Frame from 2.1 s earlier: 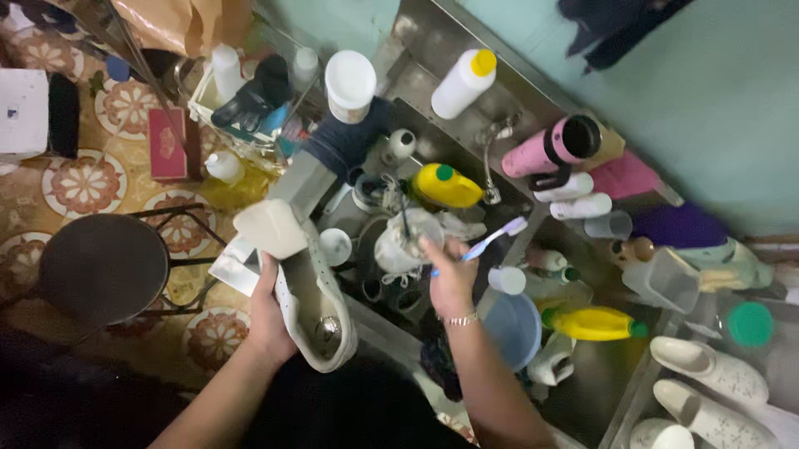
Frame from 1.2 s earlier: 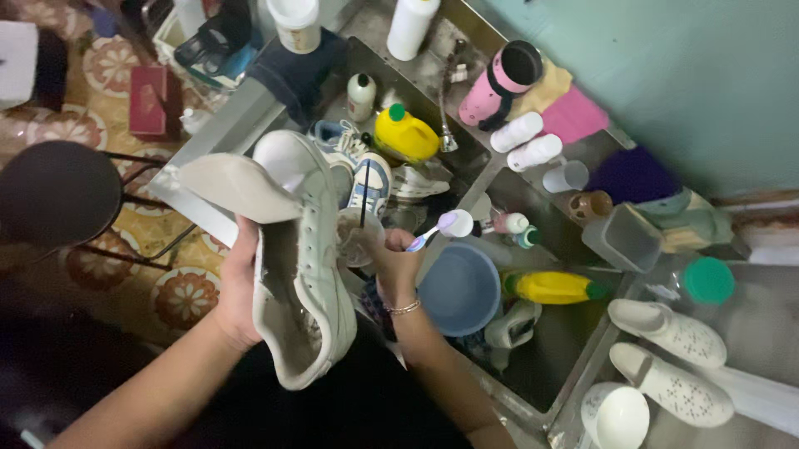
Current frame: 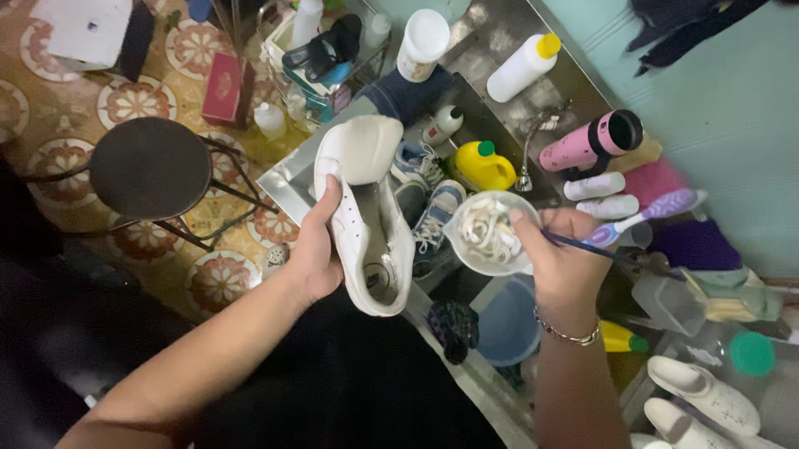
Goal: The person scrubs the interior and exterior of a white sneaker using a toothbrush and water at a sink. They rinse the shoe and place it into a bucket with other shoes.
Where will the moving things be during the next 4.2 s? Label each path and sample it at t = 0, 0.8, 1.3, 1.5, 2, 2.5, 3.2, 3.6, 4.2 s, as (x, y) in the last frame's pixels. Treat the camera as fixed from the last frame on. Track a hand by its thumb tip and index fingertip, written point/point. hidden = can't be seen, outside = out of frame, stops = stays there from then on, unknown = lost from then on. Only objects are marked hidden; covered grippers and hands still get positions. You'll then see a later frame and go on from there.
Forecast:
white sneaker: (362, 215) (366, 139) (506, 191) (546, 227) (507, 223) (439, 215) (422, 195) (405, 174) (302, 179)
purple and blue toothbrush: (609, 232) (608, 254) (619, 368) (634, 404) (653, 419) (556, 284) (511, 238) (546, 203) (512, 96)
clear plastic cup with laces and a black stick: (493, 233) (495, 227) (543, 319) (564, 344) (584, 352) (519, 261) (504, 220) (489, 187) (475, 58)
left hand: (330, 177)/(375, 187) (347, 122)/(356, 109) (498, 226)/(483, 164) (537, 266)/(527, 202) (515, 216)/(509, 194) (411, 184)/(440, 194) (391, 162)/(426, 171) (370, 148)/(401, 149) (260, 152)/(301, 152)
right hand: (516, 216)/(530, 235) (523, 229)/(535, 250) (554, 325)/(562, 348) (571, 353)/(573, 372) (585, 361)/(584, 381) (519, 261)/(536, 293) (500, 216)/(522, 248) (498, 197)/(522, 226) (495, 70)/(488, 90)

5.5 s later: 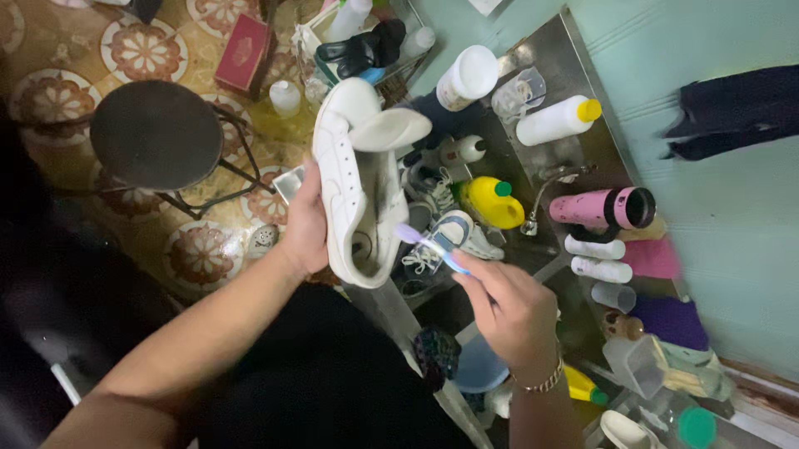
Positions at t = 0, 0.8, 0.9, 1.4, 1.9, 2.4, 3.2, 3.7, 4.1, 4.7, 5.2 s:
white sneaker: (358, 181) (340, 204) (339, 201) (339, 210) (336, 212) (326, 209) (339, 227) (342, 229) (331, 222) (348, 207) (325, 197)
purple and blue toothbrush: (449, 258) (398, 289) (402, 283) (418, 278) (391, 302) (418, 303) (451, 289) (446, 284) (414, 310) (396, 302) (408, 317)
left hand: (309, 159)/(363, 158) (284, 182)/(344, 176) (282, 182)/(345, 175) (278, 188)/(340, 182) (275, 196)/(336, 184) (258, 192)/(322, 179) (275, 193)/(348, 193) (283, 198)/(354, 199) (275, 189)/(349, 196) (282, 189)/(342, 184) (263, 202)/(313, 182)
right hand: (460, 278)/(462, 257) (420, 314)/(402, 290) (426, 310)/(407, 286) (443, 308)/(424, 286) (415, 323)/(396, 299) (443, 319)/(423, 312) (462, 289)/(463, 293) (455, 284)/(462, 288) (418, 310)/(426, 306) (420, 337)/(404, 301) (421, 330)/(420, 318)

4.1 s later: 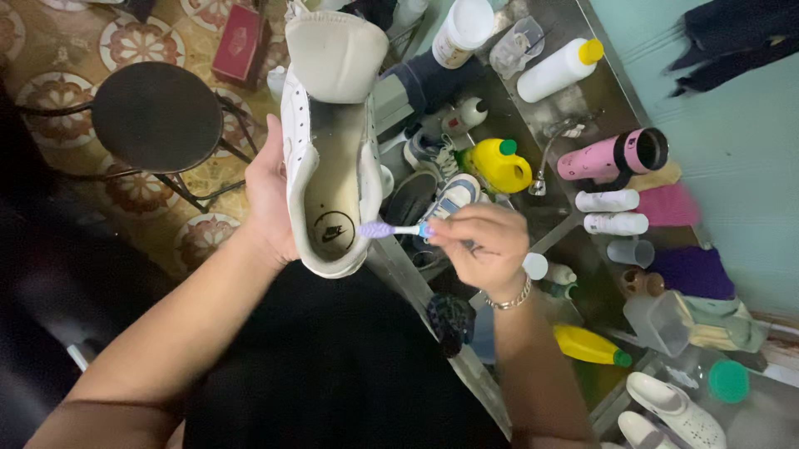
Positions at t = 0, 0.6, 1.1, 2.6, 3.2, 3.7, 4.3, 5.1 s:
white sneaker: (332, 147) (349, 132) (325, 124) (325, 129) (319, 129) (368, 162) (367, 152) (345, 151)
purple and blue toothbrush: (423, 229) (404, 217) (417, 224) (406, 214) (405, 212) (411, 213) (409, 245) (374, 227)
left hand: (273, 112)/(349, 117) (279, 112)/(341, 109) (261, 127)/(312, 111) (268, 146)/(308, 121) (260, 139)/(311, 119) (310, 123)/(372, 127) (309, 115)/(371, 120) (297, 117)/(351, 119)
right hand: (427, 231)/(435, 222) (430, 251)/(411, 215) (431, 237)/(429, 225) (427, 232)/(413, 213) (415, 219)/(417, 214) (420, 217)/(426, 206) (417, 249)/(421, 238) (397, 257)/(384, 224)

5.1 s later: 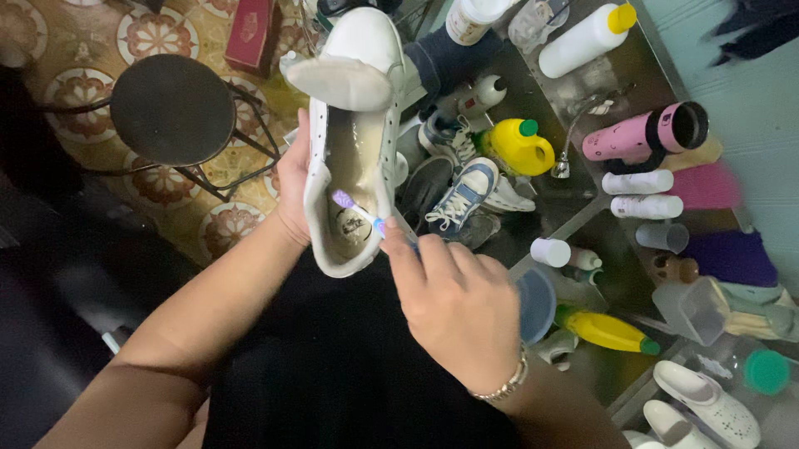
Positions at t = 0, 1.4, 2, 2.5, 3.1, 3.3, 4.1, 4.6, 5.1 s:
white sneaker: (352, 143) (370, 169) (396, 192) (394, 192) (377, 167) (378, 170) (366, 154) (369, 156) (356, 146)
purple and blue toothbrush: (380, 226) (454, 193) (499, 141) (521, 139) (441, 205) (441, 206) (454, 203) (422, 218) (404, 242)
left hand: (301, 110)/(356, 109) (318, 128)/(380, 136) (347, 138)/(412, 154) (346, 135)/(411, 152) (316, 133)/(379, 131) (333, 165)/(380, 145) (296, 130)/(370, 134) (301, 140)/(372, 145) (287, 124)/(356, 119)
right hand: (403, 257)/(389, 223) (462, 203)/(467, 185) (499, 153)/(510, 142) (524, 155)/(534, 141) (449, 227)/(449, 209) (451, 233)/(451, 211) (460, 226)/(465, 205) (428, 236)/(426, 218) (420, 265)/(409, 239)

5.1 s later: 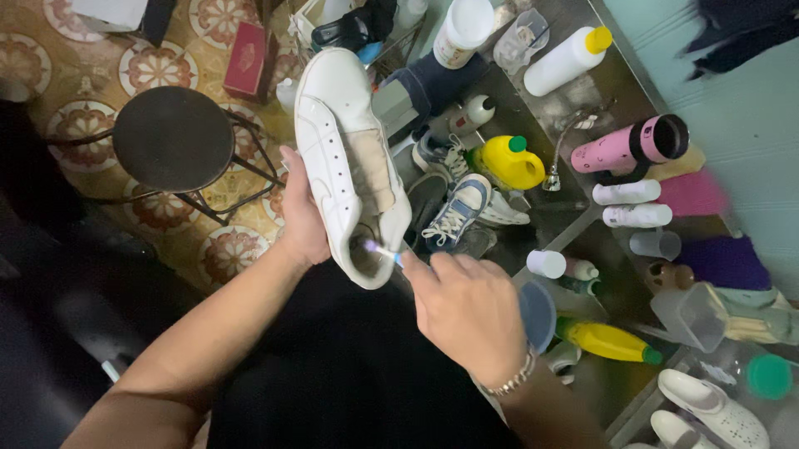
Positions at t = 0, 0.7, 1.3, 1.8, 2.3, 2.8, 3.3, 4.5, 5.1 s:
white sneaker: (351, 168) (364, 185) (378, 191) (367, 174) (371, 176) (378, 190) (383, 197) (403, 223) (386, 198)
purple and blue toothbrush: (398, 258) (413, 226) (426, 184) (427, 201) (420, 202) (435, 179) (439, 173) (483, 172) (442, 222)
left hand: (284, 150)/(350, 143) (301, 165)/(359, 165) (318, 173)/(373, 173) (310, 165)/(365, 158) (312, 165)/(366, 159) (320, 178)/(378, 177) (315, 173)/(378, 177) (344, 176)/(409, 188) (325, 165)/(387, 177)
right hand: (415, 280)/(403, 256) (425, 245)/(423, 224) (433, 208)/(434, 185) (434, 230)/(435, 203) (427, 219)/(430, 196) (437, 205)/(440, 183) (458, 182)/(458, 174) (495, 176)/(501, 169) (458, 242)/(452, 222)

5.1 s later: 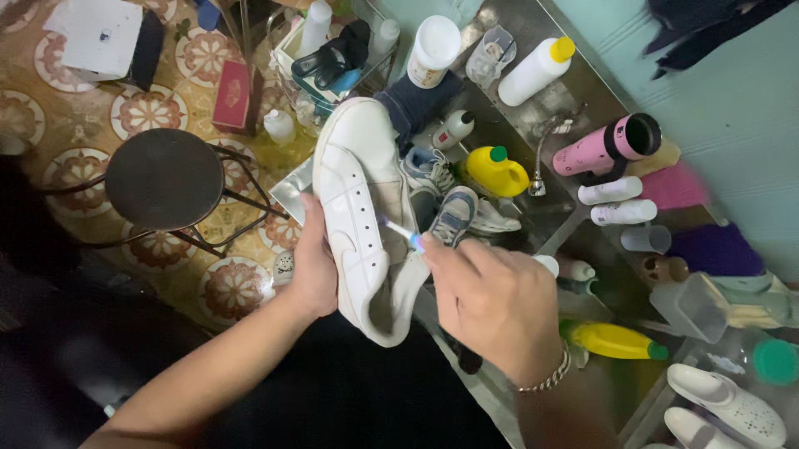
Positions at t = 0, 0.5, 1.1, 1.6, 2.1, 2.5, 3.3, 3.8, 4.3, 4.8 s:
white sneaker: (367, 221) (329, 198) (320, 195) (295, 165) (299, 178) (333, 196) (281, 159) (259, 154) (255, 156) (237, 157)
purple and blue toothbrush: (416, 241) (384, 250) (370, 241) (375, 243) (371, 241) (371, 230) (358, 232) (339, 225) (361, 235) (374, 246)
left hand: (305, 195)/(366, 200) (263, 194)/(325, 177) (252, 190)/(316, 176) (222, 168)/(287, 139) (226, 155)/(304, 141) (270, 154)/(350, 161) (197, 147)/(274, 123) (167, 147)/(247, 117) (183, 163)/(237, 144) (157, 174)/(209, 133)
right hand: (433, 259)/(425, 240) (402, 275)/(394, 248) (392, 265)/(379, 247) (397, 266)/(379, 242) (386, 249)/(382, 236) (383, 234)/(385, 229) (387, 249)/(362, 231) (376, 248)/(346, 228) (373, 241)/(371, 234) (391, 252)/(384, 247)

